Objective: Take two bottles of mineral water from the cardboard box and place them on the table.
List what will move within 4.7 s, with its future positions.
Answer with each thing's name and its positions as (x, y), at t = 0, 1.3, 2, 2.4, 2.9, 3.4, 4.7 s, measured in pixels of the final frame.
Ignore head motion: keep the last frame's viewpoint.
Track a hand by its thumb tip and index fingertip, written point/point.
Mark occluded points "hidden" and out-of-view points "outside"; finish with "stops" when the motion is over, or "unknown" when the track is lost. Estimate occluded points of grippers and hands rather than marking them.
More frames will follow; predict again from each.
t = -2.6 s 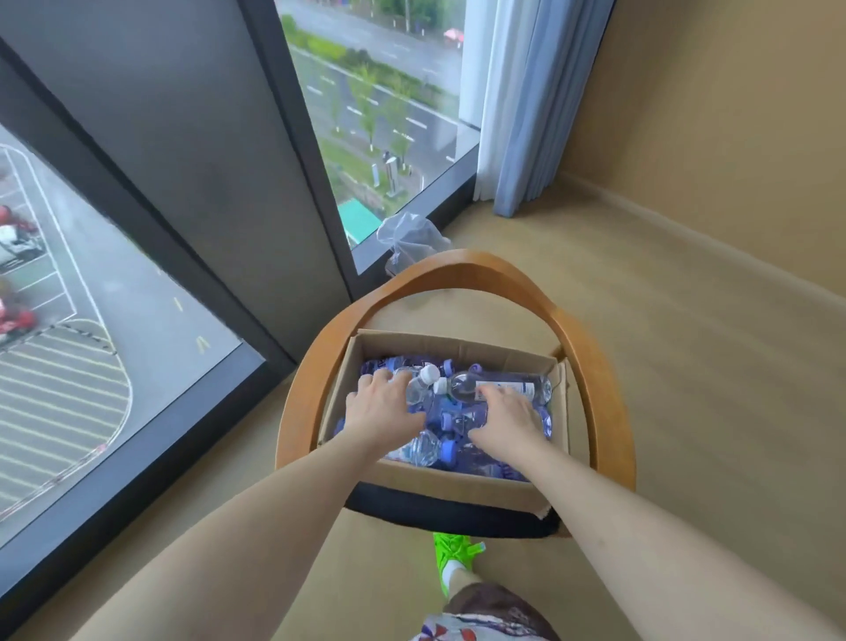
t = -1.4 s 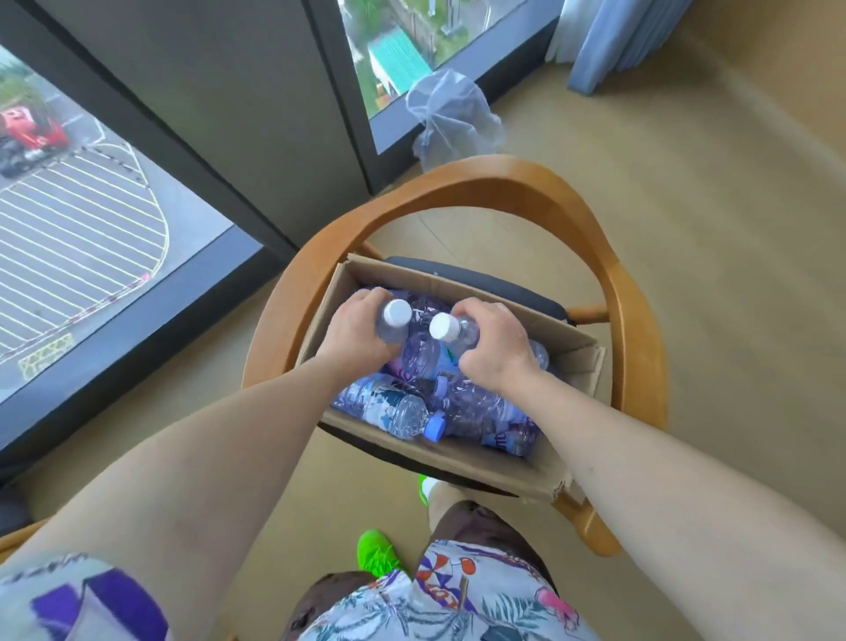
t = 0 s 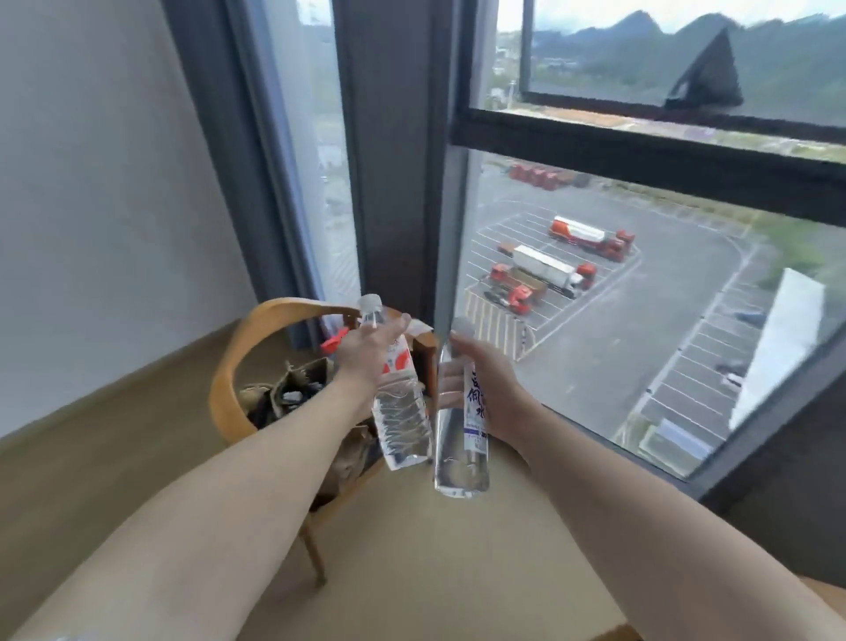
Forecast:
white-capped water bottle with red and white label: (395, 390) outside outside outside hidden outside outside
white-capped water bottle with blue characters on white label: (461, 412) outside outside outside outside outside outside
left hand: (406, 319)/(396, 330) outside outside unknown
right hand: (442, 339)/(445, 355) outside outside outside outside outside outside

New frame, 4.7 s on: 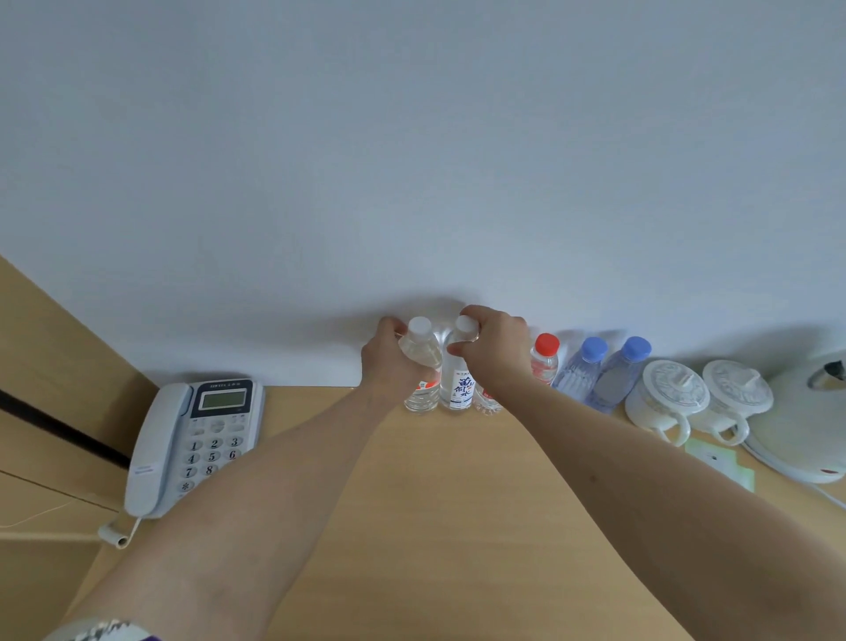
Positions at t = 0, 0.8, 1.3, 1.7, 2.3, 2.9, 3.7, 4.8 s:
left hand: (436, 370)/(406, 330) (416, 376)/(388, 320) (544, 483)/(538, 394) outside unknown
right hand: (452, 349)/(457, 327) (459, 351)/(482, 309) (573, 521)/(627, 453) outside unknown

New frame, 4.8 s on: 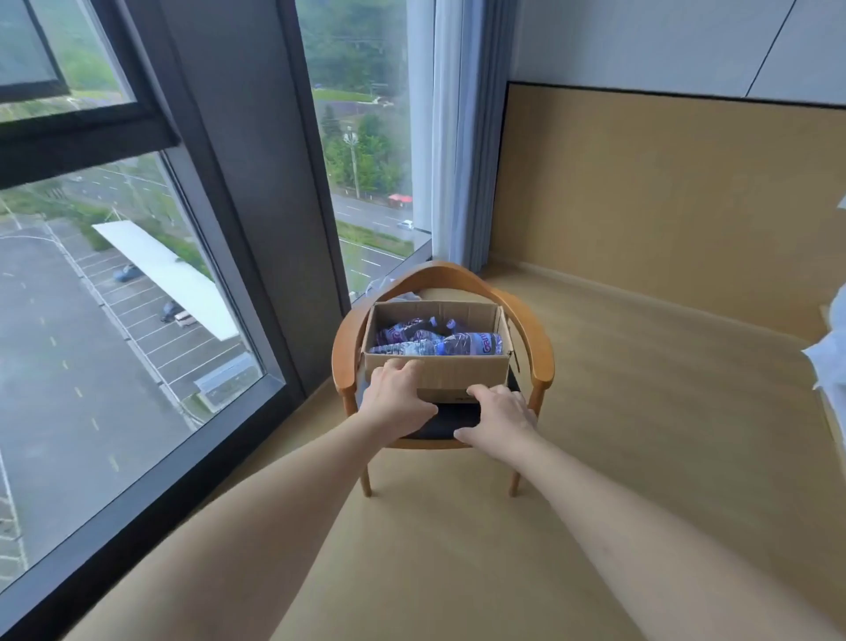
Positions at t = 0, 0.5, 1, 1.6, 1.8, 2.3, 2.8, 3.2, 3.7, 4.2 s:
ribbed water bottle with blue cap: (407, 349) (407, 349) (407, 349) (407, 349) (415, 348) (427, 292) (364, 264) (260, 308) outside hidden
Ganten water bottle with purple cap: (471, 344) (471, 344) (471, 344) (471, 344) (474, 345) (454, 298) (403, 255) (302, 278) (72, 540) hidden
left hand: (434, 404)/(422, 364) (431, 332)/(417, 307) (429, 338)/(423, 322) (417, 357)/(423, 355) (420, 355)/(423, 346) (439, 283)/(434, 288) (358, 233)/(364, 250) (248, 254)/(258, 280) outside unknown
right hand: (453, 428)/(469, 391) (446, 350)/(457, 328) (449, 338)/(454, 322) (472, 352)/(453, 339) (465, 352)/(455, 341) (438, 297)/(442, 291) (386, 246)/(390, 249) (275, 274)/(276, 276) outside unknown

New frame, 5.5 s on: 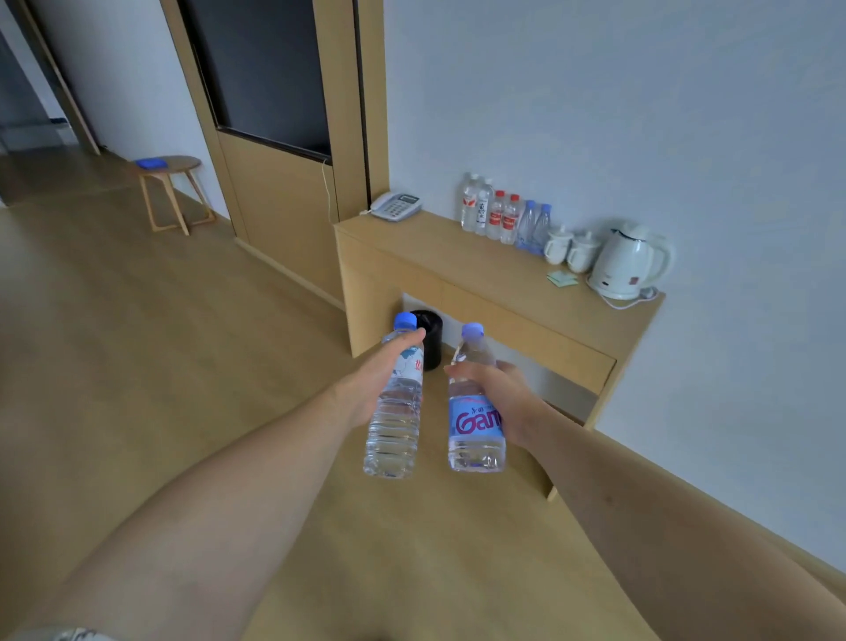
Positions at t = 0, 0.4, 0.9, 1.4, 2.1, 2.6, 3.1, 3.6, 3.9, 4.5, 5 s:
ribbed water bottle with blue cap: (395, 399) (372, 307) (366, 227) (386, 209) (425, 189) (453, 193) stops
Ganten water bottle with purple cap: (475, 402) (429, 305) (409, 226) (415, 207) (442, 186) (454, 191) (453, 191) (437, 185) (430, 187) (439, 193) (441, 194)
left hand: (430, 331)/(420, 357) (395, 251)/(392, 283) (386, 191)/(382, 215) (402, 186)/(396, 199) (431, 182)/(435, 178) (451, 192)/(461, 185) (456, 188)/(464, 180) (436, 180)/(443, 174) (424, 177)/(430, 172) stops
right hand: (444, 373)/(460, 377) (408, 278)/(425, 287) (393, 209)/(404, 217) (402, 192)/(414, 200) (435, 173)/(446, 182) (446, 178)/(459, 187) (446, 178)/(456, 185) (430, 179)/(440, 179) (429, 183)/(436, 177) (443, 186)/(446, 183) (439, 175)/(449, 166)

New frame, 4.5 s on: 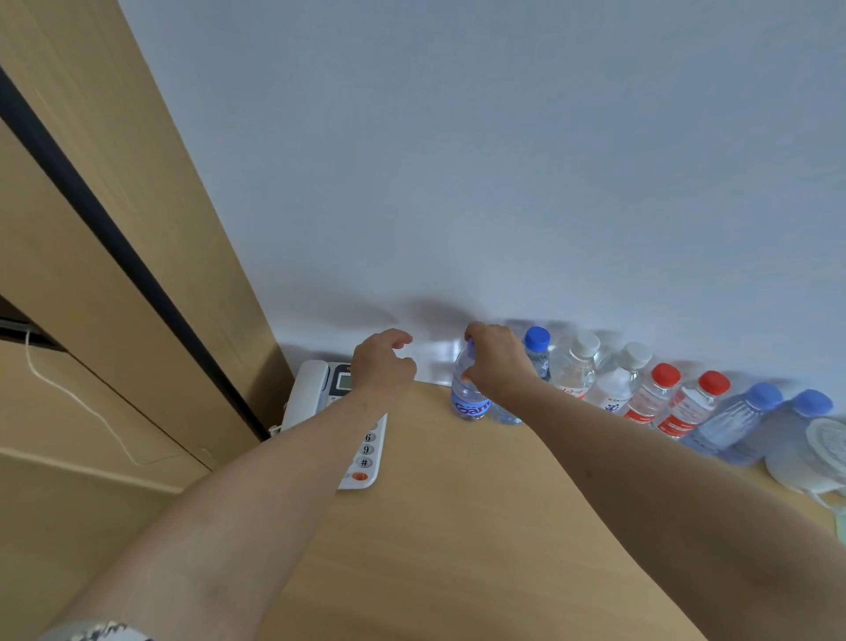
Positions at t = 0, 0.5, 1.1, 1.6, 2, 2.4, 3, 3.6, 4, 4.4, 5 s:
left hand: (401, 362)/(409, 339) (421, 359)/(424, 337) (703, 561)/(721, 494) unknown
right hand: (479, 365)/(476, 348) (466, 348)/(477, 308) (729, 627)/(803, 589) unknown

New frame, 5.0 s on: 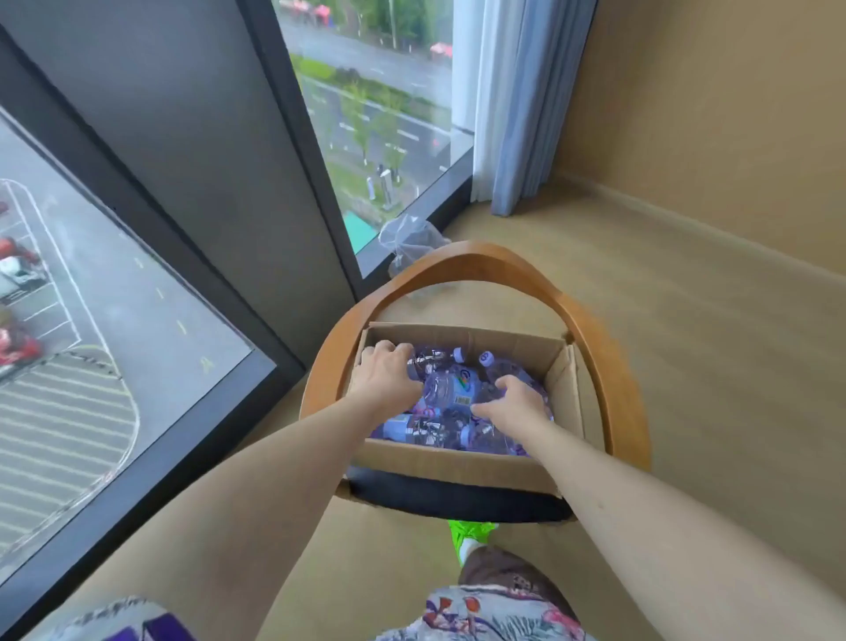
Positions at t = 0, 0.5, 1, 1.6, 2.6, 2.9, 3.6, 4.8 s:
Ganten water bottle with purple cap: (422, 362) (422, 362) (421, 363) (422, 372) (337, 299) (243, 269) outside hidden
Ganten water bottle with purple cap and rainbow label: (459, 389) (459, 389) (459, 394) (458, 399) (403, 292) (337, 237) outside hidden
left hand: (417, 380)/(410, 349) (420, 375)/(419, 344) (413, 379)/(420, 353) (419, 389)/(418, 355) (358, 275)/(352, 269) (246, 199)/(236, 230) outside unknown
right hand: (470, 407)/(498, 383) (464, 370)/(455, 398) (454, 371)/(455, 387) (456, 373)/(457, 392) (372, 268)/(381, 282) (292, 225)/(314, 235) outside unknown

